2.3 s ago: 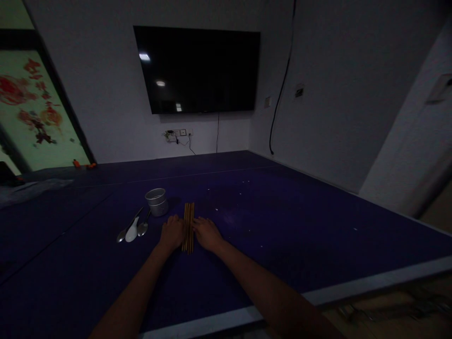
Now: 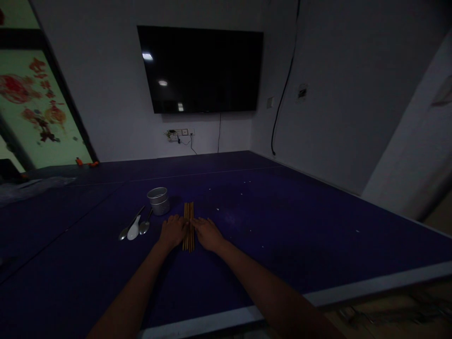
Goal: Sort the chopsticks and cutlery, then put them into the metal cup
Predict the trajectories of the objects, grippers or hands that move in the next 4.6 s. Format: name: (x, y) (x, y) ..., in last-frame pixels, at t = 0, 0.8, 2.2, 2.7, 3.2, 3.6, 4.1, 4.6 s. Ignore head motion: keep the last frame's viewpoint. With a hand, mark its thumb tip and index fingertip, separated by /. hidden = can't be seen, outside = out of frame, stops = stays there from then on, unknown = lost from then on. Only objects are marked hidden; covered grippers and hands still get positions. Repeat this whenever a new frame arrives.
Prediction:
metal spoon: (147, 222) (147, 222) (148, 217) (148, 216) (130, 207) (177, 203) (184, 209) (189, 207)
left hand: (187, 223)/(184, 225) (187, 223)/(184, 225) (153, 222)/(143, 222) (150, 220)/(144, 222) (135, 208)/(135, 211) (179, 208)/(179, 208) (187, 212)/(187, 213) (189, 211)/(190, 212)
right hand: (197, 232)/(188, 221) (197, 232)/(188, 222) (195, 229)/(188, 222) (195, 229)/(188, 222) (195, 227)/(188, 220) (190, 227)/(187, 214) (189, 225)/(190, 212) (193, 224)/(192, 224)

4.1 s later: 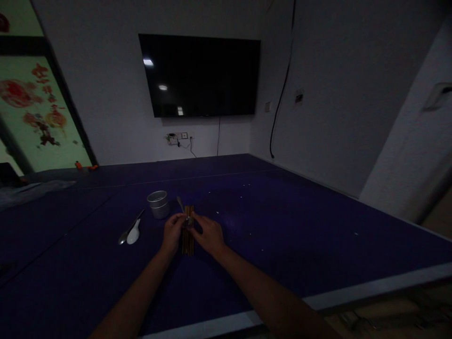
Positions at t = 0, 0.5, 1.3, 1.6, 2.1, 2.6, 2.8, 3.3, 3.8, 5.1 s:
metal spoon: (184, 213) (189, 210) (203, 217) (200, 225) stops
white ceramic soup spoon: (134, 233) (134, 233) (134, 233) (134, 233) (134, 233) (134, 233) (134, 233) (134, 233) (134, 233) (172, 203)
left hand: (187, 216)/(187, 217) (189, 215)/(190, 216) (192, 218)/(192, 217) (188, 224)/(183, 223) (190, 228)/(187, 233) (191, 229)/(187, 232) (191, 229)/(187, 233) (191, 229)/(188, 233) (152, 216)/(147, 211) (176, 213)/(173, 211)
right hand: (189, 229)/(190, 215) (193, 227)/(192, 228) (202, 221)/(197, 222) (203, 226)/(198, 229) (198, 228)/(199, 230) (197, 227)/(198, 228) (198, 227)/(198, 228) (198, 227)/(198, 229) (199, 225)/(199, 224) (193, 226)/(191, 213)

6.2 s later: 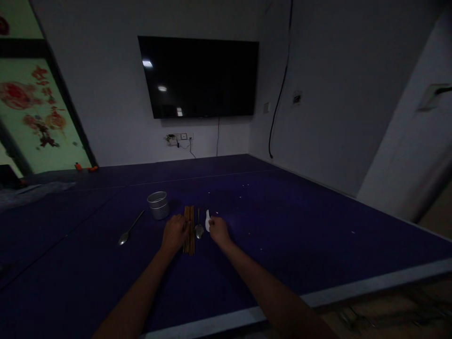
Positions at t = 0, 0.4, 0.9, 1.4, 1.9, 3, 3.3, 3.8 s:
long metal spoon: (130, 230) (130, 230) (130, 230) (130, 230) (130, 230) (131, 202) (200, 201) (211, 203)
left hand: (188, 223)/(188, 225) (190, 225)/(189, 227) (190, 225)/(189, 228) (195, 228)/(195, 226) (162, 212)/(159, 211) (132, 215)/(127, 209) (183, 217)/(185, 207) (201, 226)/(207, 214)
right hand: (211, 224)/(207, 226) (210, 225)/(207, 225) (210, 226)/(209, 228) (211, 228)/(206, 221) (212, 227)/(206, 222) (206, 222)/(200, 217) (197, 219)/(194, 219) (204, 213)/(198, 213)

